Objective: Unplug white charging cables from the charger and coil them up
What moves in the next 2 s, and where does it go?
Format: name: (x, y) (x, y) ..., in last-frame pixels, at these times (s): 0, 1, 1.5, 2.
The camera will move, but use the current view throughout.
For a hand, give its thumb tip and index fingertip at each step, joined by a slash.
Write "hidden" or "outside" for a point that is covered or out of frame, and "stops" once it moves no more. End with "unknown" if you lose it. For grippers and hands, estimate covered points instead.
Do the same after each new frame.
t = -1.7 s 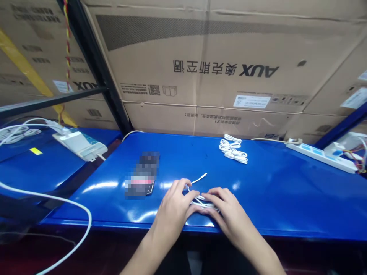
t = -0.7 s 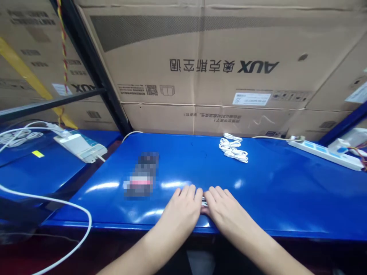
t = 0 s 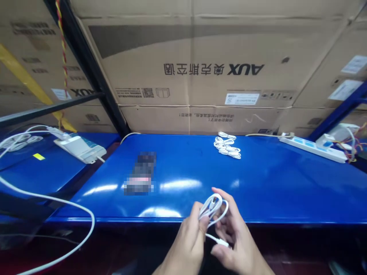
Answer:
white charging cable: (212, 212) (212, 185) (202, 190) (199, 190)
left hand: (207, 220)/(216, 219) (209, 195)/(207, 215) (202, 183)/(198, 174) (200, 189)/(199, 185)
right hand: (215, 249)/(212, 194) (206, 182)/(211, 181) (204, 186)/(213, 182) (200, 187)/(201, 180)

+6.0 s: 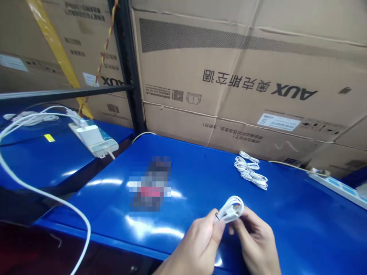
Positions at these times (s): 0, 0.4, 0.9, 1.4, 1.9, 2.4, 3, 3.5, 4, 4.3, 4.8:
white charging cable: (228, 212) (222, 209) (218, 203) (214, 211) (214, 218) (233, 227) (219, 224) (220, 226) (223, 231) (232, 236) (225, 231)
left hand: (223, 220)/(235, 229) (217, 214)/(222, 218) (213, 213)/(213, 206) unknown
right hand: (230, 213)/(225, 222) (226, 211)/(221, 218) (226, 220)/(219, 220) (226, 211)/(218, 221) (227, 210)/(220, 220) (233, 220)/(231, 217) (230, 230)/(222, 218) (229, 234)/(223, 218) (231, 233)/(222, 225) (234, 237)/(224, 234) (233, 231)/(225, 228)

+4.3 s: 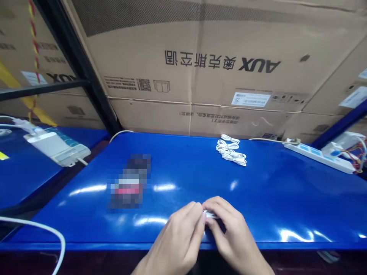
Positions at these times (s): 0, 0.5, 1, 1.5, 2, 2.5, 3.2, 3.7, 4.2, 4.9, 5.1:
white charging cable: (208, 215) (201, 212) (201, 215) (200, 213) (198, 212) (187, 209) (191, 146) (188, 142) stops
white charging cable: hidden hidden hidden hidden hidden hidden hidden (237, 148) (215, 224) (211, 205) (210, 203)
black twist tie: hidden hidden hidden hidden hidden hidden hidden hidden (215, 225) (205, 212) (204, 209)
left hand: (202, 218)/(204, 230) (201, 202)/(199, 212) (205, 209)/(201, 221) (203, 211)/(199, 221) (203, 209)/(201, 219) (200, 209)/(190, 211) (194, 197)/(186, 192) (204, 208)/(206, 215) (216, 237)/(218, 235) (206, 213)/(208, 238) (206, 211)/(203, 237)
right hand: (210, 215)/(200, 215) (208, 210)/(201, 209) (211, 214)/(201, 210) (207, 216)/(199, 210) (208, 210)/(200, 210) (203, 208)/(194, 205) (202, 145)/(199, 139) (237, 150)/(236, 149) (225, 220)/(221, 221) (213, 215)/(208, 221) (217, 215)/(213, 225)

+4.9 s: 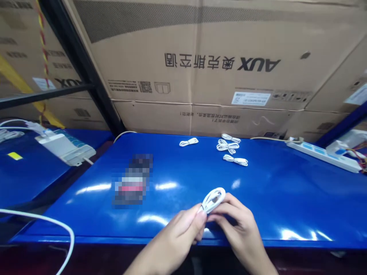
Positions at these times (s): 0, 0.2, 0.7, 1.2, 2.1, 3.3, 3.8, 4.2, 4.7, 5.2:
white charging cable: (210, 203) (208, 202) (198, 191) (203, 195) (202, 197) (203, 201) (200, 202) (212, 198) (201, 205) (209, 212)
black twist tie: (204, 209) (203, 207) (229, 186) stops
left hand: (204, 211)/(206, 235) (204, 209)/(201, 233) (199, 199)/(206, 207) (205, 205)/(205, 200) (206, 212)/(199, 195) (198, 205)/(202, 187) (196, 209)/(202, 201) (197, 211)/(205, 220) (197, 202)/(196, 205) (199, 203)/(198, 200)
right hand: (212, 213)/(206, 218) (216, 213)/(211, 223) (235, 195)/(230, 189) (212, 202)/(219, 195) (211, 209)/(219, 192) (210, 205)/(219, 181) (215, 211)/(205, 212) (212, 215)/(199, 214) (214, 206)/(208, 210) (228, 207)/(229, 211)

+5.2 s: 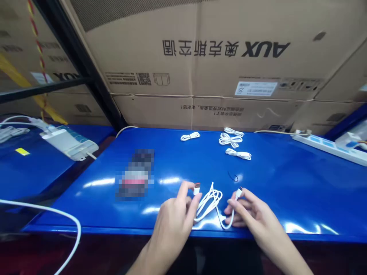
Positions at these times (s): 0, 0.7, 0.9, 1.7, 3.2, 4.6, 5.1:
white charging cable: (210, 204) (207, 202) (206, 204) (209, 192) (211, 198) (209, 196) (217, 200)
left hand: (199, 196)/(199, 193) (202, 198)/(203, 197) (201, 199)/(203, 199) (198, 197)/(202, 196) (203, 200)/(205, 201) (203, 201)/(202, 192) (204, 198)/(200, 195)
right hand: (230, 200)/(230, 203) (214, 213)/(211, 203) (213, 195)/(207, 196) (227, 169)/(220, 162) (230, 199)/(225, 202) (225, 194)/(224, 183) (254, 195)/(248, 192)

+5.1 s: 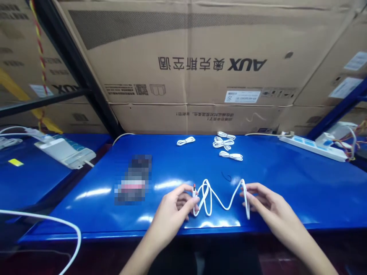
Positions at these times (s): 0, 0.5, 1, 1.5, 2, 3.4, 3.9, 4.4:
white charging cable: (211, 199) (211, 201) (211, 204) (217, 205) (214, 199) (220, 187) (211, 192) (208, 185)
left hand: (199, 198)/(196, 196) (198, 197)/(196, 196) (198, 201)/(197, 200) (188, 192)/(183, 194) (145, 181)/(128, 186) (100, 171)/(78, 177) (94, 174)/(72, 181) (142, 172)/(132, 161)
right hand: (244, 192)/(239, 190) (245, 197)/(245, 198) (232, 197)/(227, 197) (282, 181)/(277, 177) (341, 179)/(339, 181) (333, 178)/(348, 184) (350, 185)/outside (305, 175)/(317, 169)

